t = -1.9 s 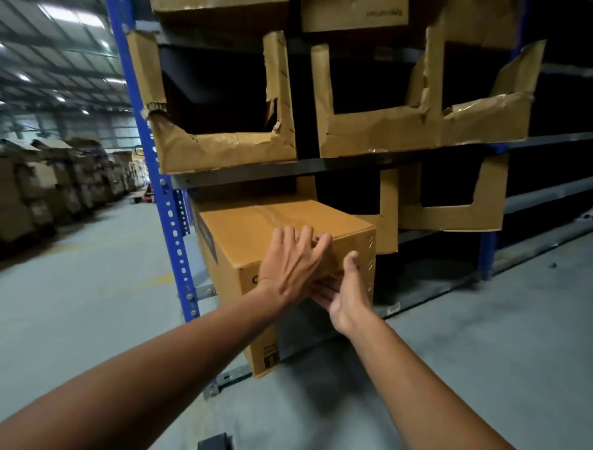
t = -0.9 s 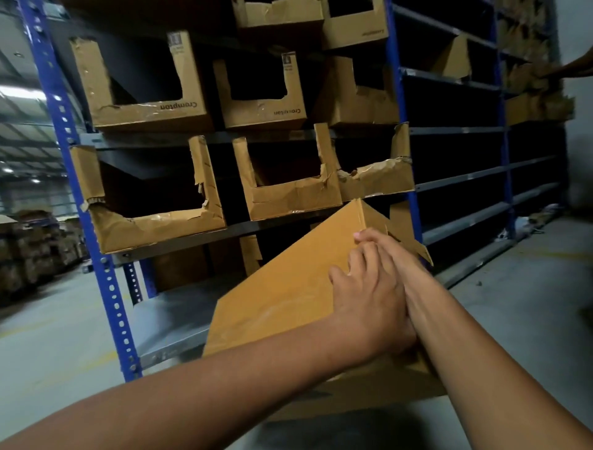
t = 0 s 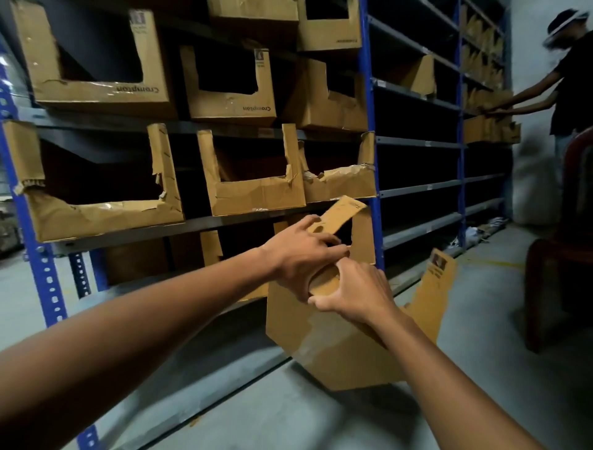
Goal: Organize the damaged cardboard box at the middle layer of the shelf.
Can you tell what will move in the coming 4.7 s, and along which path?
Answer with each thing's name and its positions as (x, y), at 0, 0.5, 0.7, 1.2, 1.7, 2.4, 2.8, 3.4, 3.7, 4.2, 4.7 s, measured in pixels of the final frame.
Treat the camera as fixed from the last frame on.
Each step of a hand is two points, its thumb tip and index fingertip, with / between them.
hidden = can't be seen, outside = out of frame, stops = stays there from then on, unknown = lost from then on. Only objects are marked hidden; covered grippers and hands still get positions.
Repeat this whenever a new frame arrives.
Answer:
open-front Crompton fan carton: (352, 311) (353, 319) (327, 315) (245, 288) (205, 279) (162, 314) (164, 307) (151, 303) (149, 299) (145, 286) (145, 286)
left hand: (318, 299)/(349, 252) (327, 340)/(318, 293) (300, 339)/(289, 289) (226, 343)/(215, 284) (175, 349)/(170, 279) (140, 424)/(152, 363) (125, 399)/(139, 352) (112, 376)/(123, 346) (120, 353)/(136, 326) (139, 255)/(127, 211) outside
right hand: (308, 296)/(331, 269) (371, 332)/(362, 297) (342, 319)/(333, 290) (266, 312)/(258, 278) (231, 302)/(226, 266) (205, 386)/(192, 368) (190, 356)/(180, 338) (167, 345)/(159, 331) (164, 344)/(154, 318) (169, 256)/(150, 213) outside

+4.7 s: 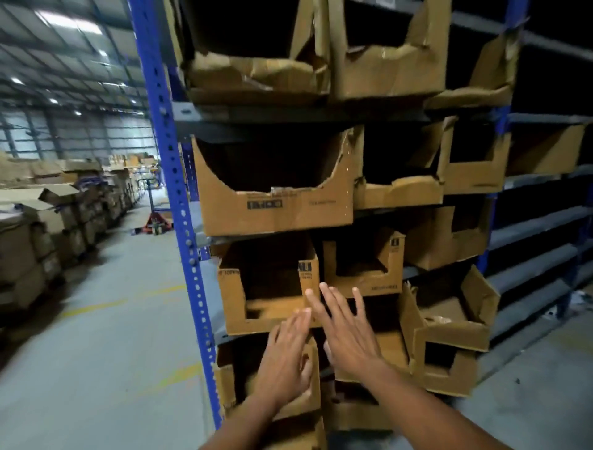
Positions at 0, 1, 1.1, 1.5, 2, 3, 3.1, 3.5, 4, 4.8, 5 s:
torn cardboard bin with low taped front: (255, 56) (255, 56) (255, 56) (242, 37) (245, 44) (244, 59) (244, 57) (242, 56) (243, 58) (236, 55) (236, 55)
cardboard bin with high creased front: (389, 56) (389, 56) (389, 56) (389, 56) (389, 56) (389, 56) (389, 56) (389, 56) (389, 56) (379, 55) (364, 55)
left hand: (314, 355)/(303, 304) (246, 117)/(236, 55) (248, 110)/(242, 49) (212, 59)/(185, 16) (189, 77)/(182, 72) (195, 92)/(191, 97) (194, 91)/(191, 96) (200, 94)/(191, 95) (201, 94)/(192, 94) (308, 89)/(308, 55) (380, 88)/(384, 42)
right hand: (330, 354)/(314, 292) (301, 108)/(293, 41) (306, 106)/(296, 43) (314, 67)/(337, 27) (306, 81)/(315, 71) (297, 98)/(307, 94) (297, 98)/(306, 94) (296, 100)/(305, 92) (296, 100)/(305, 93) (375, 73)/(375, 50) (418, 78)/(417, 50)

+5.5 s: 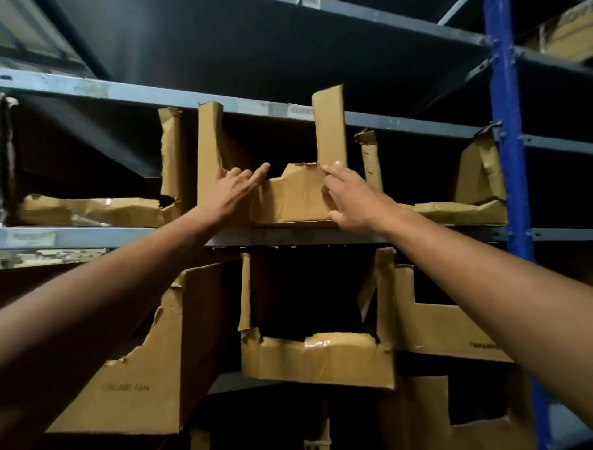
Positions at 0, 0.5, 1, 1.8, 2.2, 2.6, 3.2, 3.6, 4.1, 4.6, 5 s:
cardboard bin with high creased front: (276, 176) (288, 176) (282, 183) stops
crumpled cardboard bin with stapled edges: (435, 186) (435, 186) (435, 186) (435, 186) (435, 186) (435, 186) (435, 186) (435, 186) (448, 189) (451, 190) (455, 191)
left hand: (251, 213)/(263, 158) (280, 225)/(291, 161) (244, 218)/(225, 219) (241, 222)/(232, 219) (238, 223)/(227, 219) (240, 223)/(229, 219) (240, 223)/(227, 220) (254, 226)/(228, 202) (406, 230)/(402, 202) (431, 227)/(424, 214) (441, 208)/(410, 171)
right hand: (328, 210)/(320, 186) (348, 203)/(375, 157) (342, 217)/(351, 217) (337, 223)/(346, 223) (340, 220)/(354, 232) (339, 221)/(352, 232) (342, 222)/(351, 232) (353, 222)/(354, 201) (439, 227)/(436, 202) (473, 228)/(455, 213) (499, 199)/(511, 182)

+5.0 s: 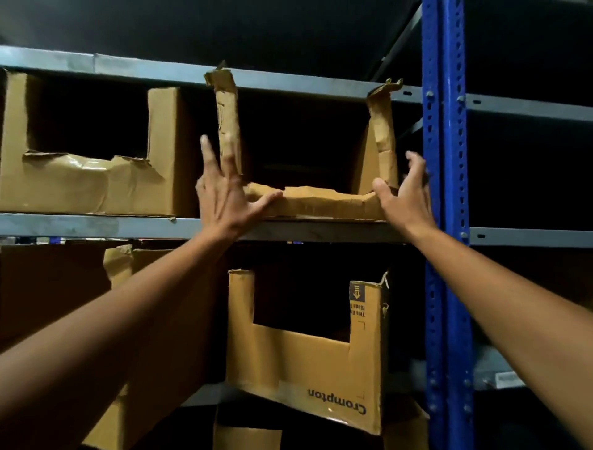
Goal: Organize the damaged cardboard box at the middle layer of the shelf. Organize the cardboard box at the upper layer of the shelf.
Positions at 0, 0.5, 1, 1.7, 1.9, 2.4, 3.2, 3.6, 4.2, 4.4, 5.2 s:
small Crompton cardboard bin: (306, 345) (306, 345) (306, 345) (306, 345) (306, 345) (306, 345) (319, 336) (336, 333) (324, 326) (310, 323) (306, 321)
left hand: (279, 191)/(228, 136) (258, 208)/(241, 207) (252, 211)/(242, 206) (251, 211)/(241, 206) (251, 211)/(241, 206) (275, 264)/(261, 236) (272, 342)/(228, 290) (276, 387)/(257, 350) (275, 382)/(258, 354) (252, 369)/(244, 366) (245, 372)/(242, 379)
right hand: (376, 179)/(404, 155) (367, 211)/(383, 209) (363, 216)/(379, 216) (365, 219)/(380, 214) (365, 219)/(381, 213) (341, 248)/(358, 241) (357, 321)/(397, 261) (377, 327)/(396, 327) (380, 374)/(379, 354) (366, 375)/(374, 358) (363, 363)/(370, 364)

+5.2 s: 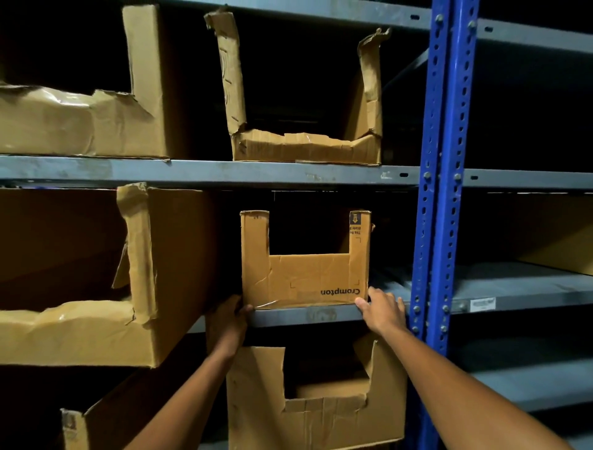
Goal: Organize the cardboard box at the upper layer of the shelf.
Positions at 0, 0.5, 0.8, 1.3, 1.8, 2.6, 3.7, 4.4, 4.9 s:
small Crompton cardboard bin: (306, 260) (306, 260) (307, 258) (323, 260) stops
torn cardboard bin with dangling flap: (83, 288) (83, 288) (83, 288) (83, 288) (87, 282) (143, 270) (151, 264) (144, 263) (142, 265)
left hand: (251, 304)/(249, 310) (249, 303)/(248, 304) (250, 303)/(248, 300) (252, 399)/(256, 333) (75, 369)/(61, 303) (34, 305)/outside (60, 316)/(64, 304) (60, 317)/(64, 306) (58, 322)/(62, 303)
right hand: (357, 295)/(364, 296) (351, 299)/(363, 294) (352, 301)/(364, 294) (349, 314)/(374, 269) (94, 323)/(174, 268) (195, 305)/(226, 282) (203, 309)/(220, 303) (202, 309)/(218, 303) (202, 316)/(219, 305)

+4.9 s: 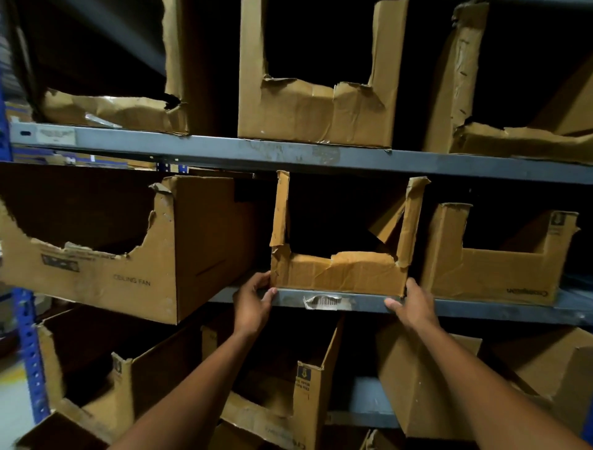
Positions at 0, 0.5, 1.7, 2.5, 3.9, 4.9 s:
wide ceiling fan carton with curved cutout: (107, 251) (107, 251) (114, 235) (138, 231) (124, 230) (102, 248)
left hand: (273, 289)/(275, 272) (256, 326)/(266, 280) (83, 250)/(8, 227) (70, 275)/(66, 259) (71, 275)/(65, 266) (264, 407)/(256, 332)
right hand: (386, 299)/(399, 291) (255, 300)/(274, 268) (206, 285)/(224, 267) (217, 278)/(229, 278) (220, 286)/(232, 283) (285, 411)/(309, 361)

